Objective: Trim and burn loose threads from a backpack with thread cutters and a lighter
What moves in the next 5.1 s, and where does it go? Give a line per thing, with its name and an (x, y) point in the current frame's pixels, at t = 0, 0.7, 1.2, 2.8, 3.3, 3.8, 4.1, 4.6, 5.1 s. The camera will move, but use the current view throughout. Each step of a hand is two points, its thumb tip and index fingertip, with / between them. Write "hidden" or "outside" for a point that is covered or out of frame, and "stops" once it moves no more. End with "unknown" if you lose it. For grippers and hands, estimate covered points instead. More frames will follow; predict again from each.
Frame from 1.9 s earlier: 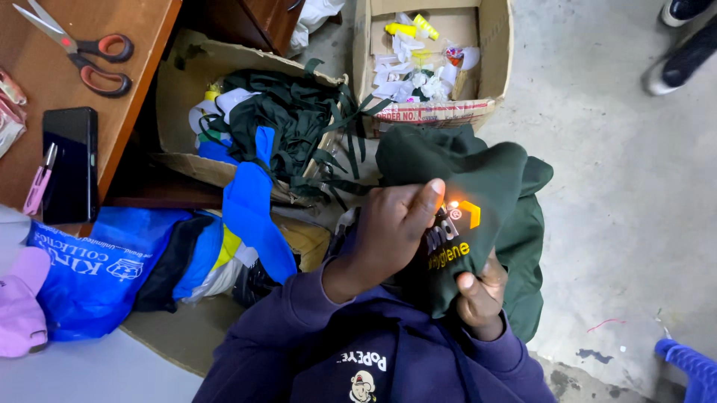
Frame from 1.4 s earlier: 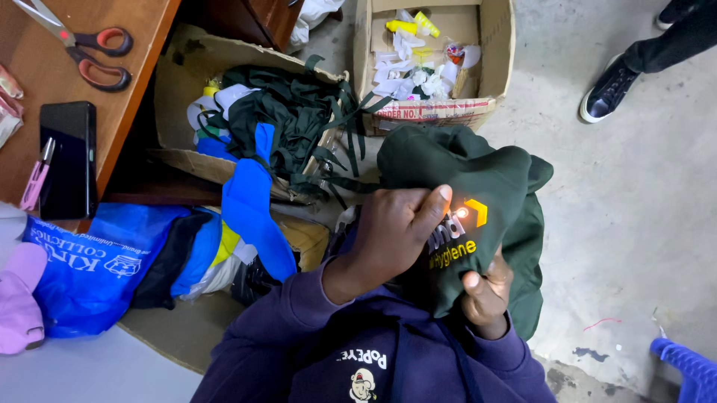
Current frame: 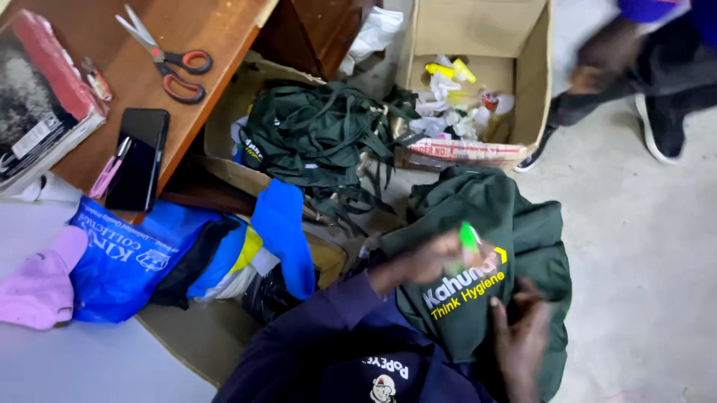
green lighter: (468, 240) (146, 116) (134, 122) stops
pink thread snips: (110, 170) (110, 170) (122, 149) hidden (301, 138) (529, 344) (486, 327) (504, 340) hidden
dark green Kahuna fabric bag: (470, 269) (470, 269) (470, 269) (500, 233) (460, 204) (464, 245) (458, 244) (465, 245) (472, 248)
left hand: (470, 250)/(487, 249) (147, 129)/(128, 107) (122, 162)/(123, 164) (465, 246)/(451, 213) (338, 146)/(334, 143) (523, 354)/(525, 343) (486, 338)/(513, 314) (493, 341)/(519, 332) (475, 256)/(490, 242)
right hand: (496, 303)/(519, 298) (496, 272)/(497, 249) (472, 259)/(470, 237) (623, 291)/(628, 272) (615, 317)/(575, 319) (520, 317)/(513, 273) (520, 270)/(514, 260) (504, 266)/(504, 250) (509, 266)/(518, 249)

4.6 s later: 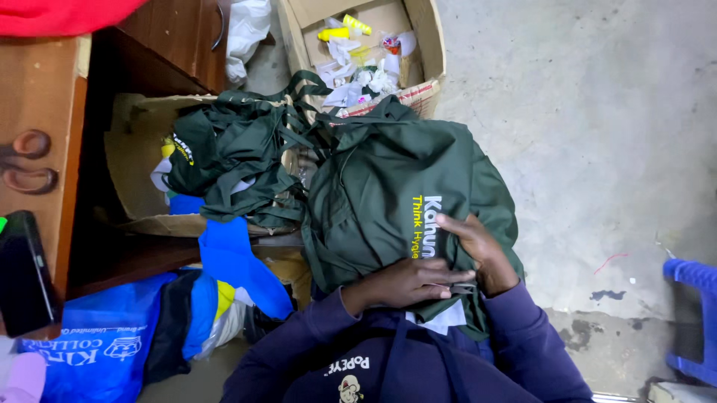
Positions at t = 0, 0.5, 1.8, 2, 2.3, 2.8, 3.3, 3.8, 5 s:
pink thread snips: (457, 288) hidden (395, 205) (395, 205) (399, 204) (395, 204) stops
left hand: (448, 293)/(468, 275) (406, 219)/(413, 201) (400, 215)/(410, 195) (401, 215)/(411, 196) (404, 216)/(414, 197) (401, 214)/(409, 199) (405, 218)/(411, 202) (408, 220)/(418, 204) (403, 218)/(412, 204)
right hand: (438, 216)/(434, 199) (445, 212)/(449, 191) (445, 220)/(439, 201) (448, 218)/(443, 197) (444, 218)/(438, 197) (447, 217)/(442, 198) stops

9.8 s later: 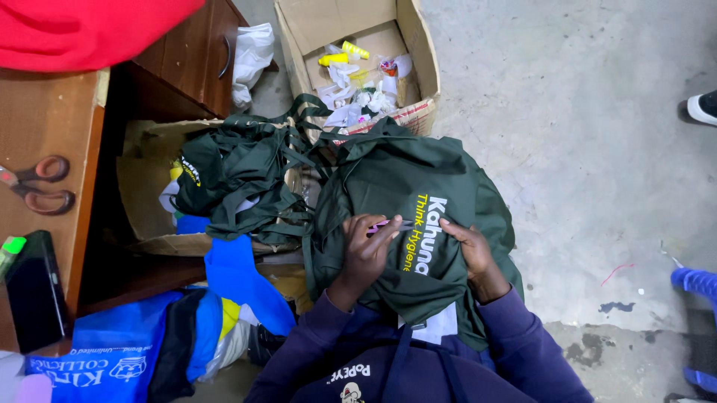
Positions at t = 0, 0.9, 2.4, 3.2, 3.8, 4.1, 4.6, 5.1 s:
pink thread snips: (388, 226) (391, 224) (389, 222) (390, 222) (393, 216) (395, 247) stops
left hand: (397, 233)/(400, 219) (397, 230)/(405, 220) (397, 232)/(403, 216) (399, 230)/(405, 216) (400, 223)/(401, 204) (413, 257)/(413, 239) (411, 256)/(413, 238) (413, 251)/(414, 239)
right hand: (444, 221)/(440, 208) (448, 225)/(446, 211) (440, 225)/(441, 204) (436, 226)/(437, 205) (433, 233)/(429, 214) (430, 248)/(434, 231) (433, 238)/(437, 226) (432, 238)/(435, 230)

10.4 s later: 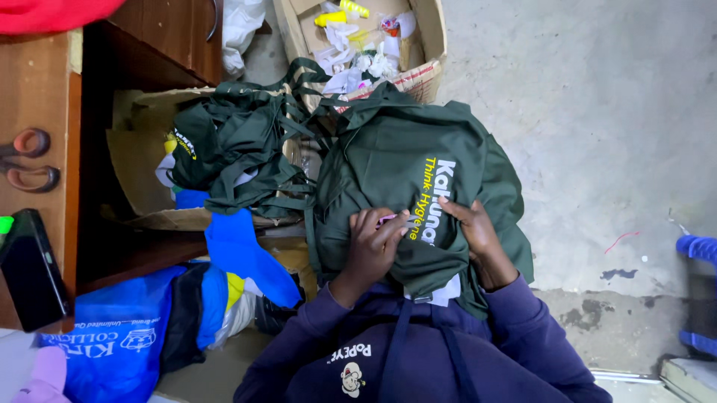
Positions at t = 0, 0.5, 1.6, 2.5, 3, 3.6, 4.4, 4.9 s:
right hand: (436, 199)/(436, 188) (434, 199)/(435, 189) (440, 199)/(441, 194) (443, 197)/(452, 194) (441, 198)/(443, 193) (442, 200)/(442, 193) (433, 205)/(428, 195) (437, 207)/(433, 196)

